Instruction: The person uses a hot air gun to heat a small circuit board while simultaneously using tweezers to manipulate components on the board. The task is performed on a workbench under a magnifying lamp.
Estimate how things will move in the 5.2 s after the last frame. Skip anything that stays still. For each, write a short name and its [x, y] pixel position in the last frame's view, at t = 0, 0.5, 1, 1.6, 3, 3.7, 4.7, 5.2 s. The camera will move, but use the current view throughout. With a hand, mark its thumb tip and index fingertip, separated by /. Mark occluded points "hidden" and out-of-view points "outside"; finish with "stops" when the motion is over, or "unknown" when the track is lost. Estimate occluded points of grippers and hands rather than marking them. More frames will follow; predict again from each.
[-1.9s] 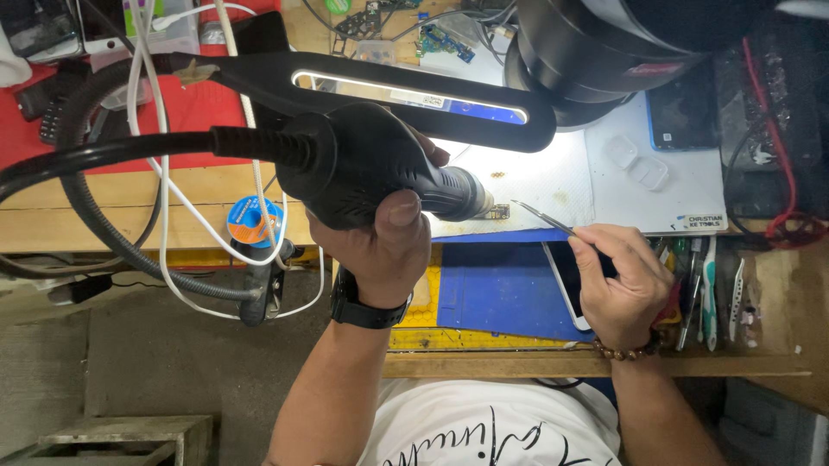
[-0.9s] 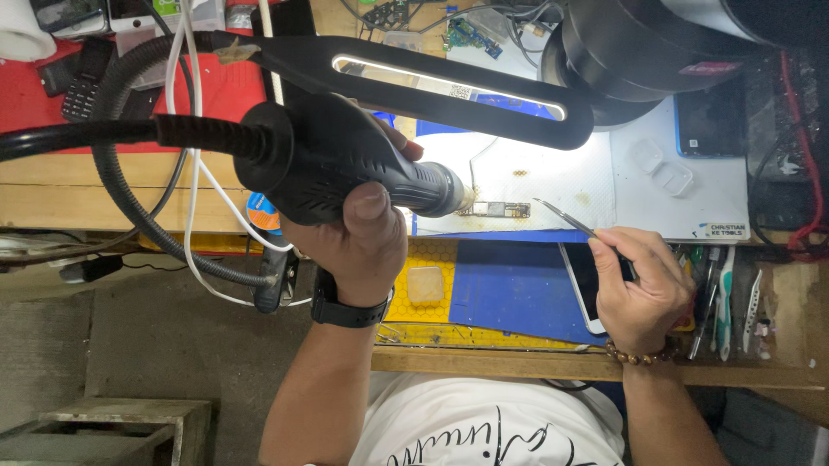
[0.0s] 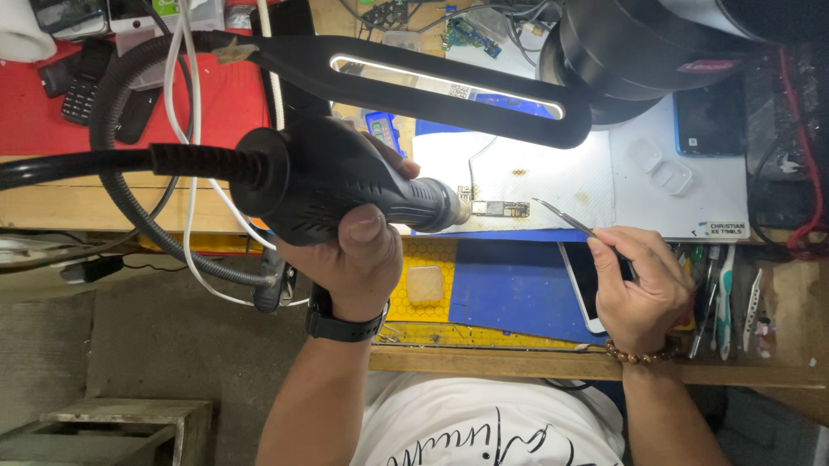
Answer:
black hot air gun: [339, 181] [408, 181] [448, 176] [450, 169] [430, 181] [414, 176] [428, 176] [426, 180]
left hand: [373, 230]/[351, 140] [445, 229]/[433, 159] [485, 228]/[462, 140] [489, 220]/[463, 134] [470, 233]/[454, 159] [449, 225]/[430, 148] [464, 224]/[441, 146] [465, 231]/[441, 155]

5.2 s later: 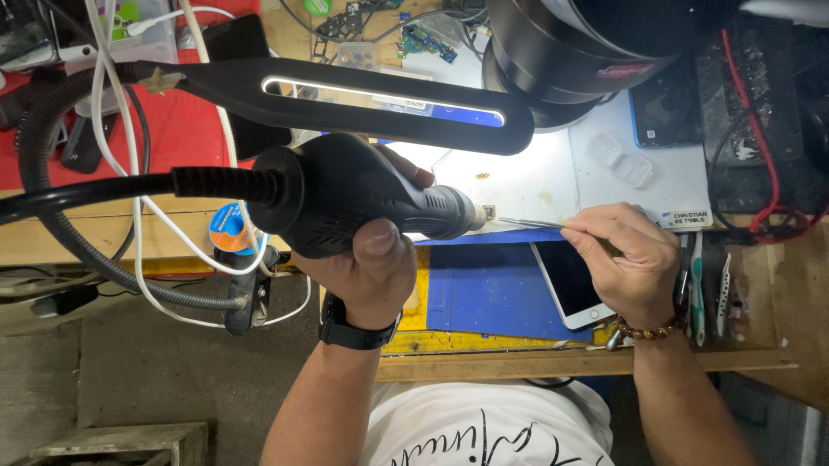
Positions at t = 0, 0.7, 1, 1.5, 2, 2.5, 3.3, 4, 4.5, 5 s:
black hot air gun: [356, 195] [354, 196] [349, 196] [343, 197] [342, 197] [341, 200] [307, 202] [286, 203] stops
metal tweezers: [556, 227] [551, 226] [549, 226] [547, 226] [546, 225] [546, 226] [539, 220] [519, 221] stops
left hand: [390, 246]/[377, 167] [387, 249]/[375, 172] [379, 249]/[368, 167] [375, 244]/[367, 168] [373, 243]/[361, 164] [369, 245]/[358, 164] [333, 251]/[326, 164] [315, 255]/[302, 168] [303, 258]/[297, 165] [309, 255]/[305, 168]
right hand: [568, 226]/[570, 225] [564, 227]/[568, 224] [562, 228]/[566, 224] [561, 227]/[564, 225] [559, 227]/[563, 226] [560, 228]/[563, 226] [548, 222]/[551, 219] [535, 219]/[537, 218] stops

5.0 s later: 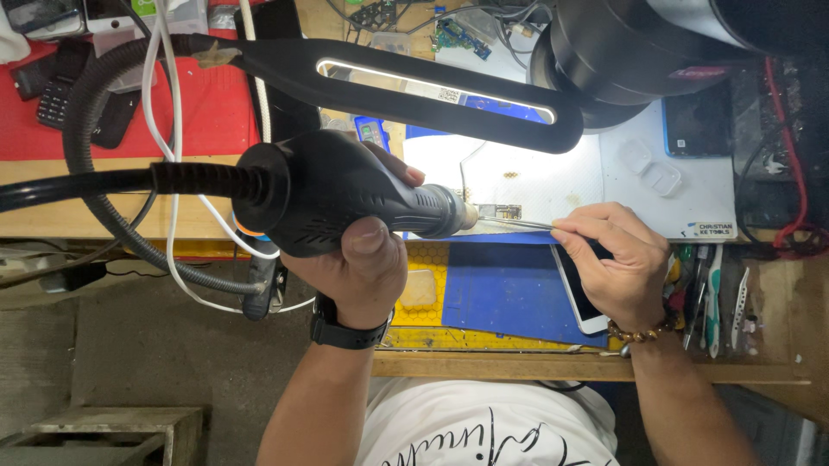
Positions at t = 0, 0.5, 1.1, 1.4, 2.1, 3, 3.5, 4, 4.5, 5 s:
black hot air gun: [343, 193] [339, 193] [337, 194] [336, 194] [329, 193] [313, 195] [301, 195] stops
metal tweezers: [543, 227] [543, 226] [543, 227] [543, 227] [543, 227] [537, 225] [524, 226] stops
left hand: [377, 244]/[361, 155] [372, 244]/[354, 153] [371, 246]/[360, 160] [370, 246]/[356, 157] [362, 246]/[346, 158] [343, 245]/[340, 172] [332, 242]/[325, 169] stops
right hand: [557, 227]/[561, 224] [557, 227]/[560, 224] [557, 227]/[561, 225] [557, 228]/[561, 225] [557, 229]/[561, 225] [553, 227]/[556, 223] [536, 229]/[540, 223] stops

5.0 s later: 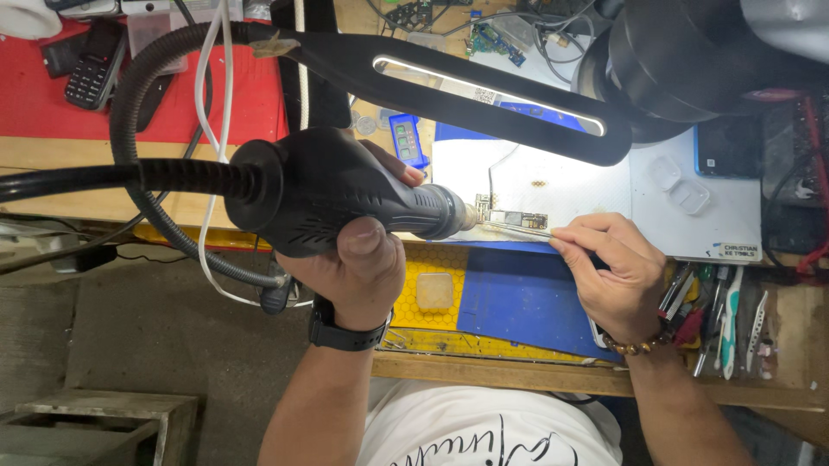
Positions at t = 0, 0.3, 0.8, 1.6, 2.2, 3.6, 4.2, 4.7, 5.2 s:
black hot air gun: [337, 192] [337, 192] [337, 193] [338, 193] [337, 194] [345, 184] [344, 182] [345, 183] [353, 182]
metal tweezers: [544, 234] [543, 234] [543, 234] [542, 235] [542, 234] [553, 216] [549, 218] [550, 219] [559, 217]
left hand: [373, 246]/[357, 165] [372, 250]/[354, 164] [373, 250]/[351, 160] [372, 248]/[353, 160] [376, 252]/[354, 165] [379, 235]/[350, 142] stops
right hand: [555, 238]/[560, 231] [553, 239]/[559, 232] [553, 239]/[558, 233] [553, 238]/[558, 233] [554, 238]/[558, 233] [569, 220]/[571, 213] [564, 222]/[566, 214] [564, 223]/[566, 215] [572, 222]/[576, 216]

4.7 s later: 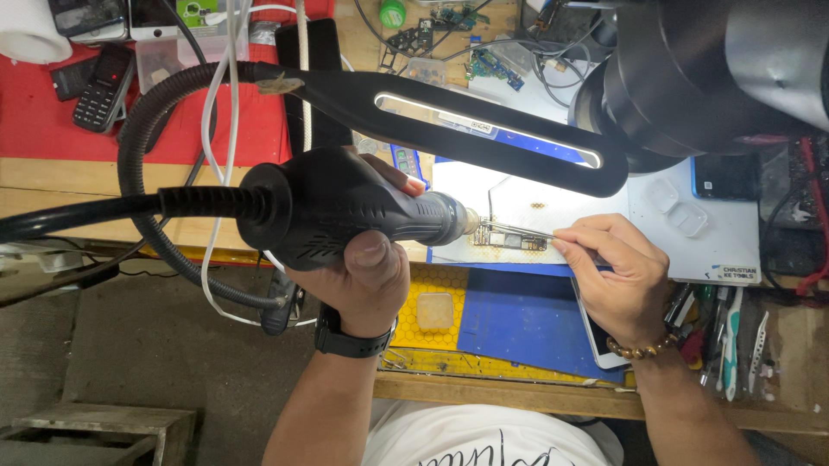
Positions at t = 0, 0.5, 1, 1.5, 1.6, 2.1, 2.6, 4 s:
black hot air gun: [345, 208] [352, 208] [363, 209] [361, 212] [360, 213] [355, 213] [355, 210] [376, 217]
metal tweezers: [545, 236] [554, 234] [556, 236] [554, 235] [555, 235] [554, 236] [553, 237] [564, 241]
left hand: [382, 261]/[347, 170] [385, 264]/[351, 171] [399, 262]/[367, 178] [395, 266]/[367, 181] [393, 264]/[365, 182] [390, 264]/[347, 174] [388, 261]/[346, 169] [406, 273]/[383, 182]
right hand: [559, 240]/[561, 232] [567, 239]/[571, 233] [569, 239]/[573, 233] [568, 238]/[572, 234] [568, 238]/[572, 234] [568, 239]/[571, 234] [568, 240]/[571, 234] [579, 244]/[583, 241]

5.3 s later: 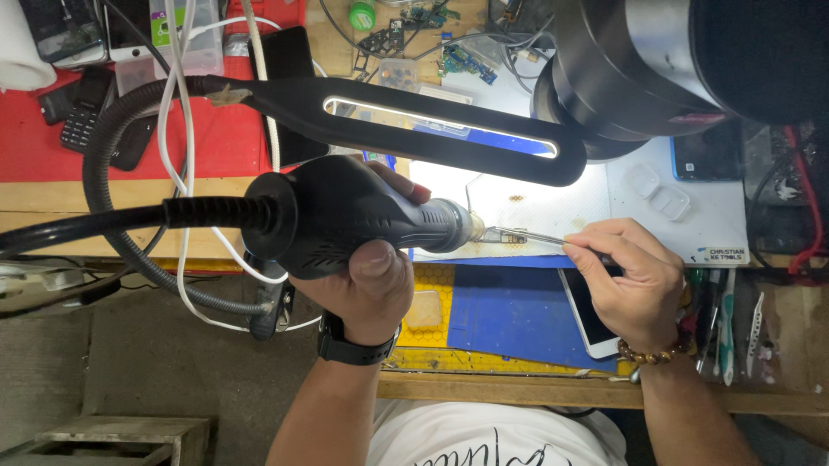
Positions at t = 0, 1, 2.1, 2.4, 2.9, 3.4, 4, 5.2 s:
black hot air gun: [352, 217] [364, 217] [398, 214] [395, 215] [396, 215] [398, 214] [418, 211] [416, 213]
metal tweezers: [556, 241] [557, 243] [572, 246] [571, 247] [571, 246] [571, 247] [580, 247] [579, 249]
left hand: [382, 271]/[362, 176] [396, 270]/[376, 176] [432, 267]/[412, 177] [429, 266]/[408, 177] [433, 266]/[415, 185] [431, 263]/[410, 177] [449, 266]/[430, 178] [451, 260]/[423, 169]
right hand: [570, 244]/[573, 241] [572, 246]/[575, 243] [583, 249]/[586, 245] [583, 250]/[584, 245] [583, 250]/[586, 247] [583, 249]/[587, 245] [590, 251]/[594, 246] [591, 253]/[594, 248]

